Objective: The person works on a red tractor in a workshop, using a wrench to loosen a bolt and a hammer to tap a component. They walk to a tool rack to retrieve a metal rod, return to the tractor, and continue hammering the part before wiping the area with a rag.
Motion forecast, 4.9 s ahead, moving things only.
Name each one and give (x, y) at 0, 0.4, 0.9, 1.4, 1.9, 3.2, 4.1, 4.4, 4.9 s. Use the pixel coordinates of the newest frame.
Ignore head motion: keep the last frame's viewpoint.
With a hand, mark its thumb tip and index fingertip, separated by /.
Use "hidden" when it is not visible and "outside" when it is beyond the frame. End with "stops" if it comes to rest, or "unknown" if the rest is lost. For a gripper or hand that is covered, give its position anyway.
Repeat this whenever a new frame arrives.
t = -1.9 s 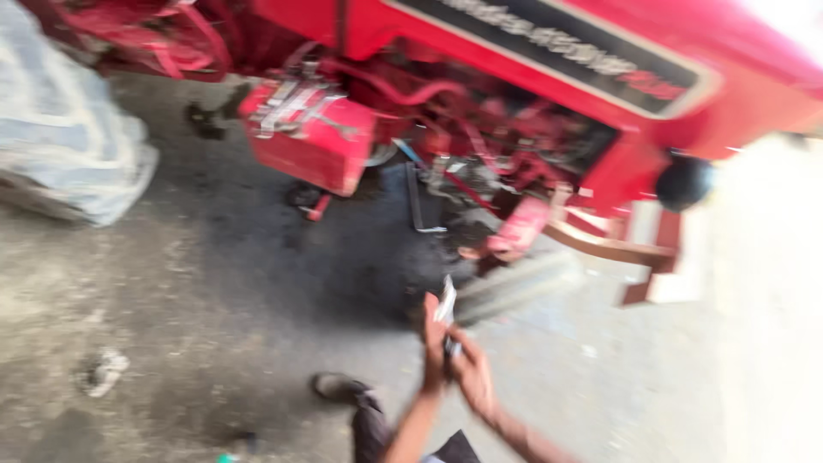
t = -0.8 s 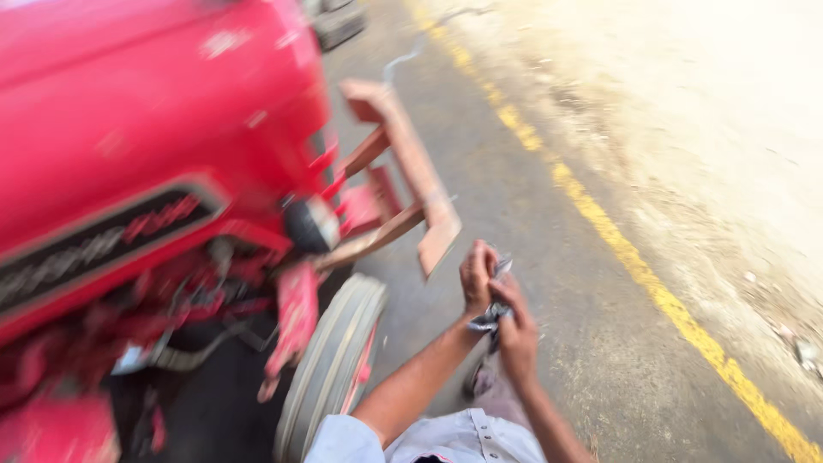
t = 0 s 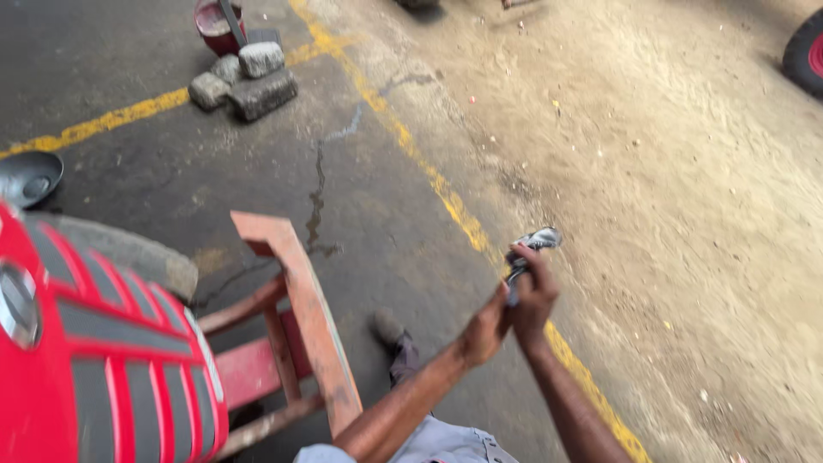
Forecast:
grey patterned rag: (527, 255) (388, 166) (249, 28) (54, 29) outside outside outside stops
left hand: (499, 287)/(522, 269) (360, 128)/(376, 133) (234, 31)/(260, 34) (37, 30)/(61, 30) outside outside outside outside outside
right hand: (527, 272)/(519, 249) (392, 165)/(380, 148) (250, 38)/(237, 29) (46, 15)/(37, 14) outside outside outside outside outside

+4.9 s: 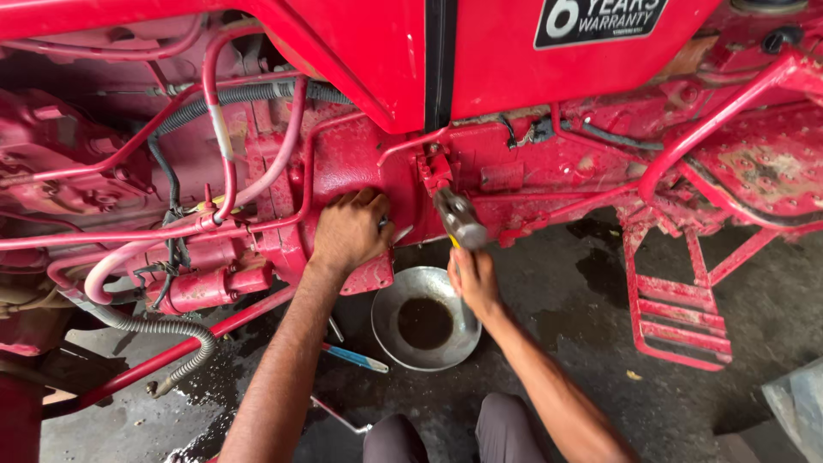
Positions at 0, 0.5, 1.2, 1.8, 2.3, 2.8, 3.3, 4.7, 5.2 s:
hammer with yellow collar: (460, 234) (490, 274) (474, 282) (459, 243) (485, 276) (459, 233) (459, 238) outside outside
left hand: (387, 225)/(380, 211) (388, 220)/(380, 209) (388, 220)/(380, 211) (388, 222)/(380, 212) (387, 220)/(381, 211) (389, 221)/(381, 212) (387, 221)/(380, 211) outside outside
right hand: (460, 257)/(457, 277) (471, 255)/(462, 261) (467, 261)/(455, 258) (459, 255)/(456, 272) (469, 260)/(465, 246) (460, 253)/(456, 263) (463, 255)/(459, 276) outside outside

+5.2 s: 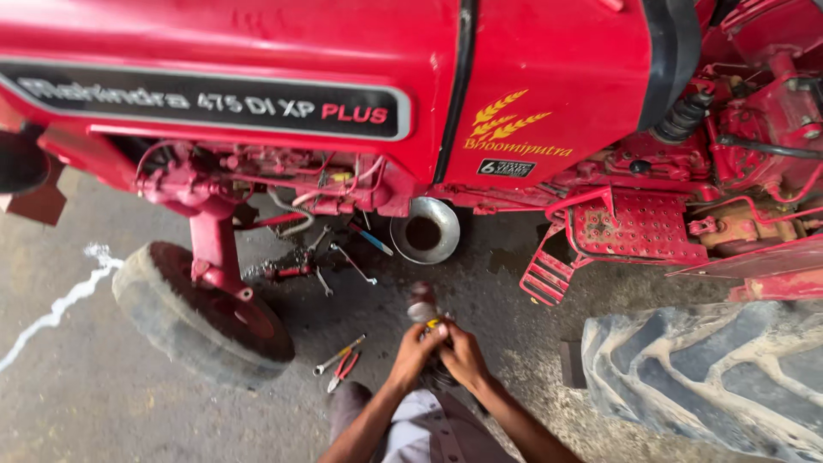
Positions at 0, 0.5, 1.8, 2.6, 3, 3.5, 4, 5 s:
grey patterned rag: hidden (228, 357) outside outside outside outside outside outside
hammer with yellow collar: (431, 323) (214, 406) outside outside outside outside outside outside
left hand: (440, 326)/(443, 322) (233, 392)/(230, 369) outside outside outside outside outside outside
right hand: (436, 338)/(434, 320) (247, 403)/(240, 382) outside outside outside outside outside outside

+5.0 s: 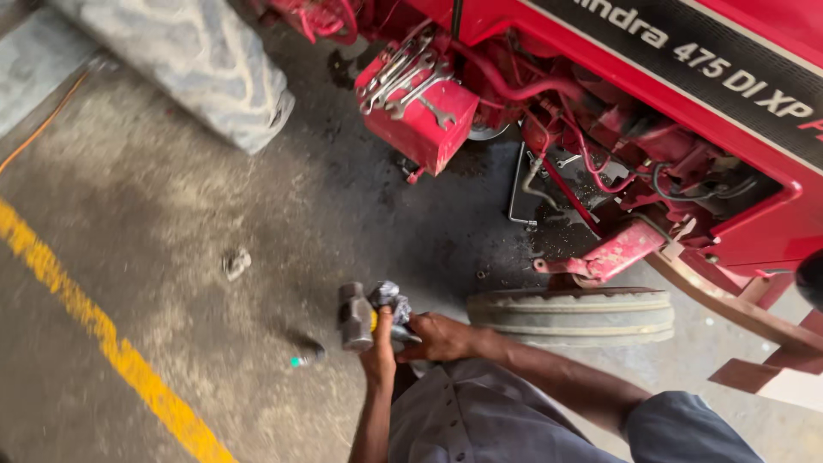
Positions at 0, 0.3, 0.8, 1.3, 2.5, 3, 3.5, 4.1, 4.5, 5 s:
grey patterned rag: (392, 306) (331, 225) (325, 131) (350, 107) (361, 92) (365, 99) (360, 131) (332, 235) (349, 269) (341, 274)
hammer with yellow collar: (370, 322) (305, 230) (306, 127) (337, 102) (359, 79) (363, 86) (361, 115) (344, 225) (359, 258) (347, 256)
bunch of steel wrenches: (405, 80) (405, 80) (405, 80) (405, 80) (406, 70) (438, 97) (419, 159) (372, 311) (398, 367) (407, 366)
left hand: (384, 311)/(369, 299) (320, 221)/(324, 218) (322, 122)/(321, 129) (351, 97)/(349, 106) (368, 80)/(370, 86) (369, 89)/(370, 96) (365, 120)/(367, 128) (341, 233)/(343, 234) (358, 269)/(355, 267) (348, 265)/(352, 270)
right hand: (406, 355)/(410, 334) (392, 208)/(391, 195) (415, 108)/(439, 106) (422, 124)/(441, 109) (389, 80)/(418, 82) (419, 121)/(432, 125) (398, 166)/(402, 175) (367, 301)/(360, 303) (386, 358)/(388, 372) (347, 283)/(357, 280)

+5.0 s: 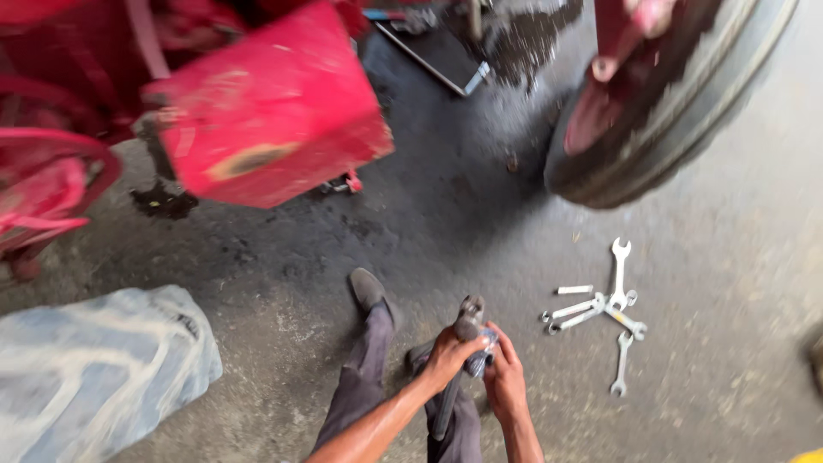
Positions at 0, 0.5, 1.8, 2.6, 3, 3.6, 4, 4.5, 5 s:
grey patterned rag: (481, 352) (385, 401) outside outside outside outside outside outside outside
hammer with yellow collar: (465, 334) (349, 434) outside outside outside outside outside outside outside
left hand: (485, 342)/(487, 335) (366, 444)/(372, 416) outside outside outside outside outside outside outside
right hand: (493, 348)/(490, 330) (390, 387)/(392, 369) outside outside outside outside outside outside outside

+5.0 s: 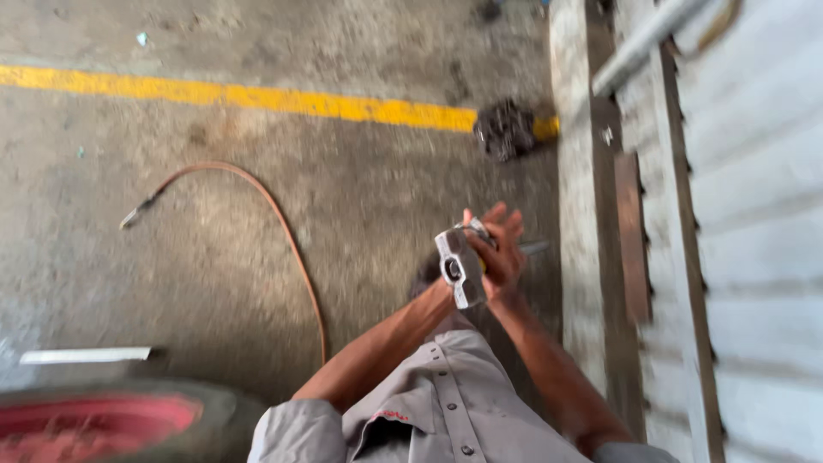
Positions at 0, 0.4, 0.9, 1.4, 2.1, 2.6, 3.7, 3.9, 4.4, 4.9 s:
grey patterned rag: (478, 233) (422, 36) outside outside outside outside outside outside outside outside
hammer with yellow collar: (465, 268) outside outside outside outside outside outside outside outside outside
left hand: (464, 211)/(498, 208) (401, 42)/(397, 29) outside outside outside outside outside outside outside outside
right hand: (467, 244)/(469, 229) (405, 8)/outside outside outside outside outside outside outside outside outside

